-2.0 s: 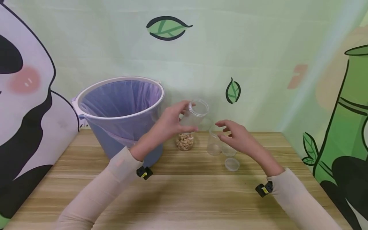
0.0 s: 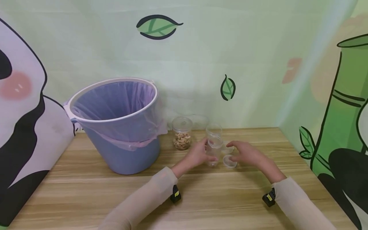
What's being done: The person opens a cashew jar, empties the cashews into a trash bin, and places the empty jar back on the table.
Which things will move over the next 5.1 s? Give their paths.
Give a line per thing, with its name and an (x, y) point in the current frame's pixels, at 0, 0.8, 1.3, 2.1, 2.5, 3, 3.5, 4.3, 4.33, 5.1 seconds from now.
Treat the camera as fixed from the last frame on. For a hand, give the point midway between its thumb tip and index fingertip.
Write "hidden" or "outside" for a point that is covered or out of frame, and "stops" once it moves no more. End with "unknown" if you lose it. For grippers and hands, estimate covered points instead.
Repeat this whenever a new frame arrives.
small empty clear jar: (214, 152) (216, 146) (217, 142) (215, 141) stops
small translucent lid: (230, 161) (229, 160) (231, 153) stops
left hand: (211, 147) (212, 145) (212, 142) (213, 140) (205, 140) (181, 142) (175, 131) (183, 133) (183, 133) (186, 137)
right hand: (223, 148) (225, 148) (225, 142) (222, 136) (225, 128) (212, 124) (195, 123) (177, 120) (177, 120) (173, 126)

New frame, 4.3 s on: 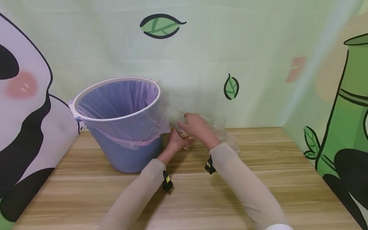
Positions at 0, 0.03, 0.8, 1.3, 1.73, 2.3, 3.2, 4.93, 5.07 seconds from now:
clear cashew jar: (185, 135) (184, 136) (185, 137) (186, 145) (187, 153) (187, 156) (187, 155) hidden (187, 158)
wide clear cashew jar lid: (184, 124) (183, 124) (184, 126) (186, 133) (187, 141) (187, 141) (185, 142) hidden hidden
left hand: (186, 132) (186, 132) (189, 136) (188, 144) (189, 152) (190, 151) (189, 155) stops
right hand: (180, 119) (180, 119) (176, 125) (178, 133) (180, 143) (172, 134) (175, 142) (173, 138) (173, 141)

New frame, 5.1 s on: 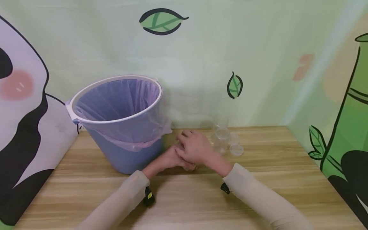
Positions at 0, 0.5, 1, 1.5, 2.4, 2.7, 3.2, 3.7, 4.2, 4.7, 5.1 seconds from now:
clear cashew jar: (189, 159) (188, 157) (191, 158) (193, 158) (194, 153) stops
wide clear cashew jar lid: hidden (184, 146) hidden hidden (212, 147) (221, 158) (234, 159) (241, 170) (238, 165) (237, 164) (235, 163)
right hand: (175, 142) (171, 144) (172, 135) (176, 144) (201, 148) (212, 157) (226, 160) (235, 163) (233, 161) (224, 158) (214, 156)

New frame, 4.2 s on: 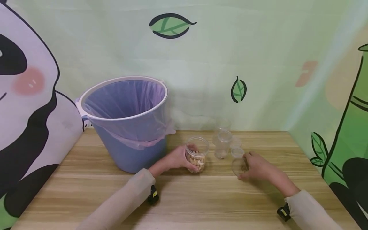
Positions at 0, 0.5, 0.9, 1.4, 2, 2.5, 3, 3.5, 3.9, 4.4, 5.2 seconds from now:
clear cashew jar: (196, 155) (196, 155) (196, 155) (196, 155) (196, 155) (196, 155) (191, 170) (181, 157) (178, 141) (162, 114) (141, 66)
left hand: (194, 156) (195, 155) (195, 155) (194, 156) (195, 156) (194, 156) (189, 167) (181, 156) (178, 143) (166, 118) (146, 74)
right hand: (234, 163) (226, 160) (217, 158) (220, 161) (230, 161) (226, 154) (217, 146) (204, 137) (198, 129) (186, 121) (171, 106)

